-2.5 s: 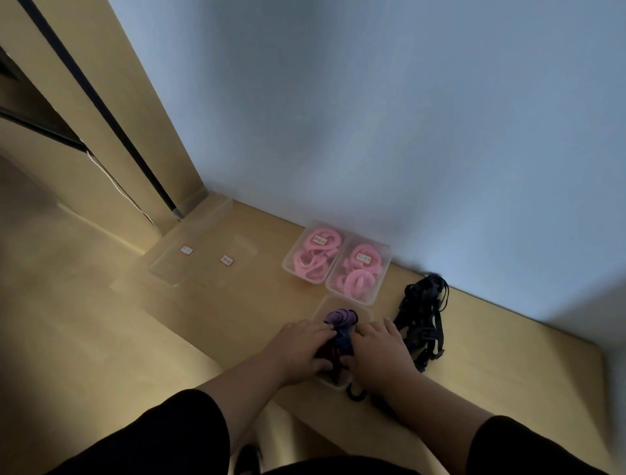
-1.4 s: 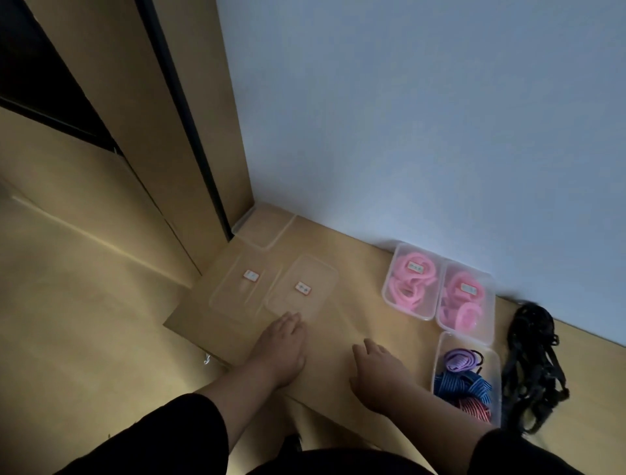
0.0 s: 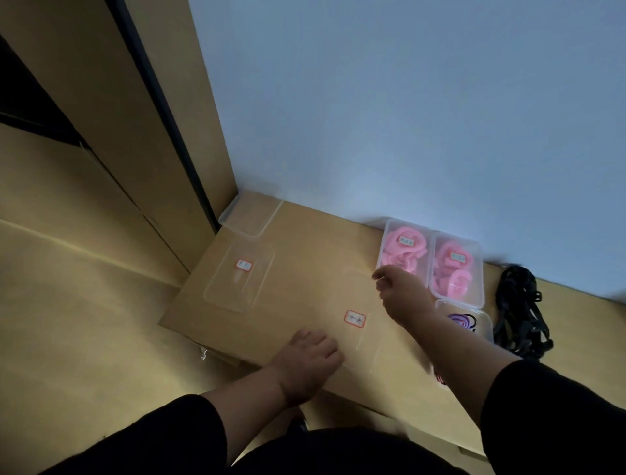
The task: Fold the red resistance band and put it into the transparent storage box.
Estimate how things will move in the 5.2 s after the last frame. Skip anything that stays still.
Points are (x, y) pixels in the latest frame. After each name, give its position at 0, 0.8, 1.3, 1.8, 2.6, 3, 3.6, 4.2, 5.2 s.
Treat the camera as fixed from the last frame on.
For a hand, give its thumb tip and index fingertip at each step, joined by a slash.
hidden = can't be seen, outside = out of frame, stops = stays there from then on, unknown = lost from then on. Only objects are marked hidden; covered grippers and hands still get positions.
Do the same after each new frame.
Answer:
clear storage box with colored bands: (464, 328) (464, 328) (461, 352) (455, 353) (452, 365) (461, 362) (461, 362) (466, 363) (464, 373)
clear lid with label: (355, 318) (462, 347) (451, 344) (447, 347) (441, 355) (453, 357) (453, 357) (459, 357) (453, 368)
left hand: (323, 378)/(331, 370) (456, 399)/(471, 374) (463, 398)/(470, 372) (462, 402)/(469, 379) (458, 351)/(442, 330) (466, 343)/(444, 302) (471, 345)/(443, 305) (489, 345)/(459, 303) (448, 317)/(440, 312)
right hand: (385, 285)/(373, 281) (471, 328)/(478, 300) (469, 342)/(459, 301) (465, 351)/(460, 327) (460, 352)/(454, 329) (483, 342)/(496, 322) (481, 353)/(477, 332) (479, 350)/(476, 329) (498, 330)/(487, 328)

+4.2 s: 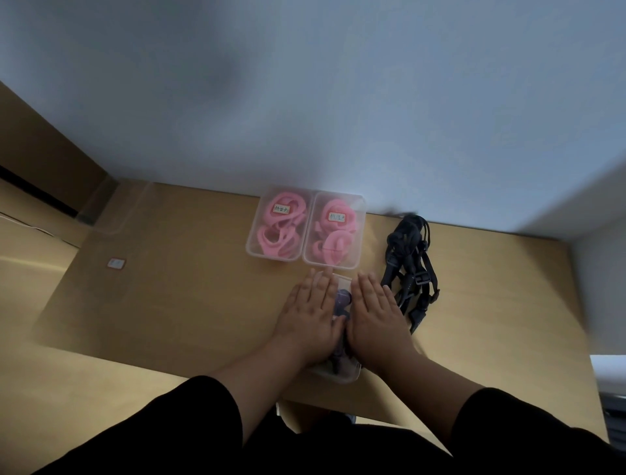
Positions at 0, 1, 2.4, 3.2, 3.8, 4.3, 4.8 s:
clear storage box with colored bands: (340, 331) (342, 340) (342, 348) stops
clear lid with label: (342, 323) (342, 336) (343, 342) (341, 343) stops
left hand: (344, 313)/(330, 270) (319, 286)/(318, 280) (341, 328)/(316, 286) (332, 342)/(323, 320) (333, 357)/(330, 333) (334, 395)/(323, 328) (332, 385)/(315, 337)
right hand: (350, 316)/(359, 292) (371, 292)/(363, 291) (362, 301)/(356, 286) (330, 367)/(355, 323) (327, 373)/(347, 313) (329, 370)/(343, 316) (348, 387)/(360, 348)

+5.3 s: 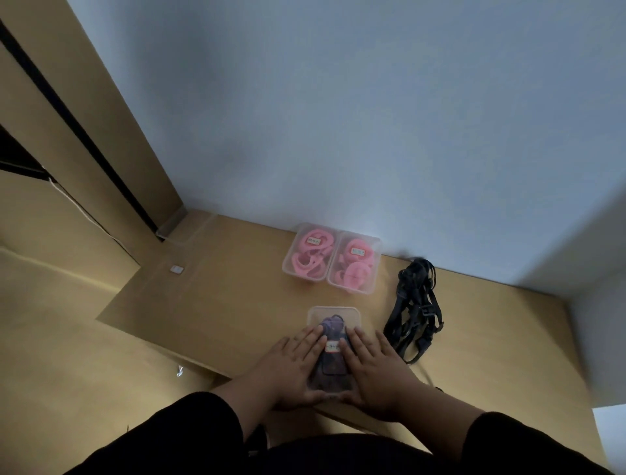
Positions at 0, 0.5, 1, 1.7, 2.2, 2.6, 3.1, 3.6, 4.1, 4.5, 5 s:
clear storage box with colored bands: (333, 353) (271, 322) (248, 283) (272, 249) (276, 243) stops
clear lid with label: (333, 346) (270, 318) (248, 281) (272, 248) (276, 241) stops
empty clear storage box: (186, 226) (186, 226) (186, 226) (186, 226) (186, 226) (186, 226) (186, 226) (184, 225) (183, 225) (203, 210) (252, 229)
left hand: (335, 392)/(324, 333) (254, 353)/(261, 309) (228, 306)/(238, 271) (253, 265)/(260, 238) (258, 261)/(260, 229) (260, 254)/(262, 226) (254, 251)/(262, 236) (176, 235)/(177, 238) (176, 241)/(178, 244) (199, 239)/(204, 237) (243, 258)/(245, 263)
right hand: (331, 388)/(343, 334) (283, 374)/(278, 340) (243, 310)/(234, 284) (260, 267)/(262, 247) (262, 256)/(269, 244) (264, 264)/(272, 239) (278, 274)/(287, 248) (217, 263)/(220, 239) (207, 263)/(208, 241) (203, 246)/(212, 219) (263, 282)/(264, 276)

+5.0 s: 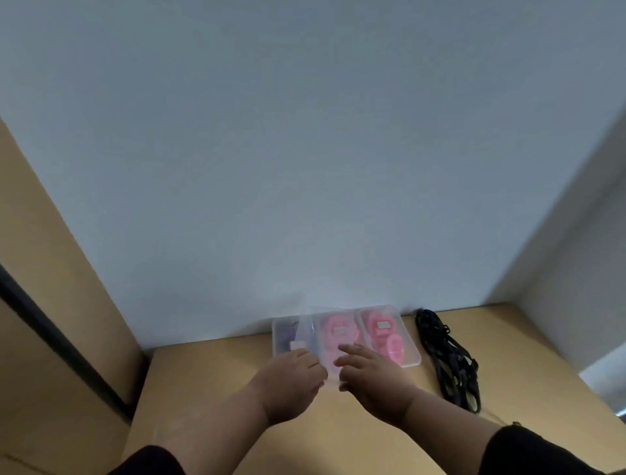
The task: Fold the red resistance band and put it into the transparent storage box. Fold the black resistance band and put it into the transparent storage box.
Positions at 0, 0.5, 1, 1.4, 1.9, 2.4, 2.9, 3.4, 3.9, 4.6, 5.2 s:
empty clear storage box: (319, 348) (422, 379) (464, 413) (511, 411) stops
black resistance band with hooks: (450, 360) (450, 360) (450, 360) (450, 360) (448, 368) (508, 381) (530, 300) (550, 258) (541, 261) (582, 295) outside
black resistance band with hooks: hidden hidden hidden hidden hidden hidden outside outside outside (599, 367) (578, 385)
left hand: (321, 387)/(318, 392) (416, 413)/(418, 406) outside (475, 473)/(454, 458) (501, 438)/(487, 425) (550, 391)/(536, 388) outside/(616, 273) (615, 252)/(620, 249) (569, 286)/(565, 286) (517, 372)/(520, 380) (488, 366)/(482, 370)
right hand: (345, 404)/(346, 396) (442, 434)/(443, 437) (468, 458)/(453, 448) (491, 468)/(463, 435) (532, 438)/(518, 437) (553, 378)/(542, 363) (555, 315)/(555, 297) (610, 264)/(607, 245) (606, 254)/(592, 238) outside outside

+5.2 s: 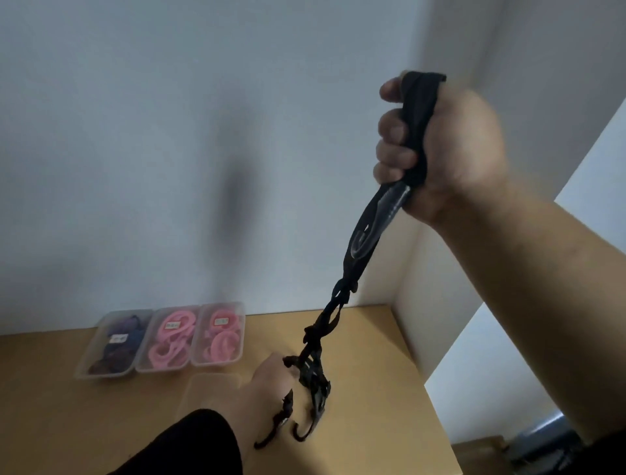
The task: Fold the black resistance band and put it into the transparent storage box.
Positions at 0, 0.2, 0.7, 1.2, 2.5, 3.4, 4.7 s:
black resistance band with hooks: (381, 211) (382, 193) (343, 208) (298, 195) (208, 157) (202, 162) (213, 220)
black resistance band with hooks: (291, 387) (291, 385) (264, 440) (264, 440) hidden hidden hidden
left hand: (292, 367)/(290, 370) (290, 369)/(289, 379) (280, 255)/(297, 258) (280, 216)/(277, 192) (167, 114)/(170, 122) (161, 123)/(177, 138) (178, 192)/(191, 212)
right hand: (398, 99)/(384, 98) (410, 75)/(392, 72) (353, 114)/(342, 105) (284, 114)/(265, 112) (185, 165)/(204, 186) (188, 164)/(184, 199) (171, 236)/(188, 234)

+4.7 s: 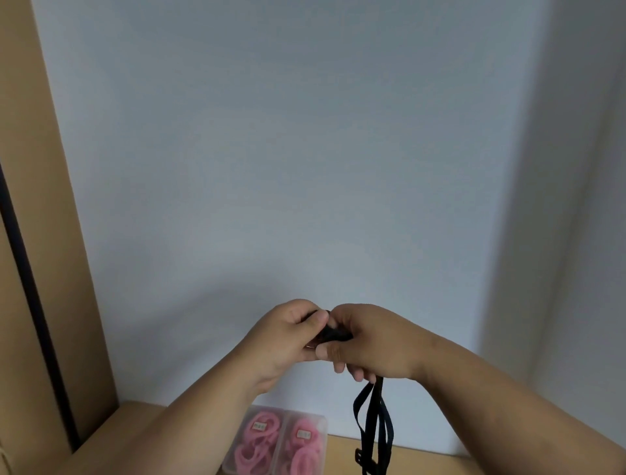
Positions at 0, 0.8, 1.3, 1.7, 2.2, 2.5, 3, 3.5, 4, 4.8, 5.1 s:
black resistance band with hooks: (335, 335) (336, 313) (320, 321) (330, 366) (349, 345) (330, 317) (308, 333) (324, 337) (325, 318) (326, 378) (331, 369)
left hand: (322, 313)/(329, 330) (321, 301)/(320, 306) (308, 305)/(316, 307) (322, 345)/(326, 344) (343, 330)/(337, 329) (311, 306)/(316, 313) (298, 314)/(301, 315) (307, 329)/(308, 326) (304, 313)/(307, 311) (305, 369)/(324, 365) (325, 352)/(329, 351)
right hand: (319, 349)/(329, 348) (334, 323)/(334, 344) (310, 333)/(321, 361) (326, 338)/(351, 347) (335, 293)/(360, 343) (331, 308)/(320, 337) (322, 345)/(325, 341) (332, 319)/(327, 323) (314, 337)/(307, 330) (318, 350)/(325, 345) (325, 330)/(320, 334)

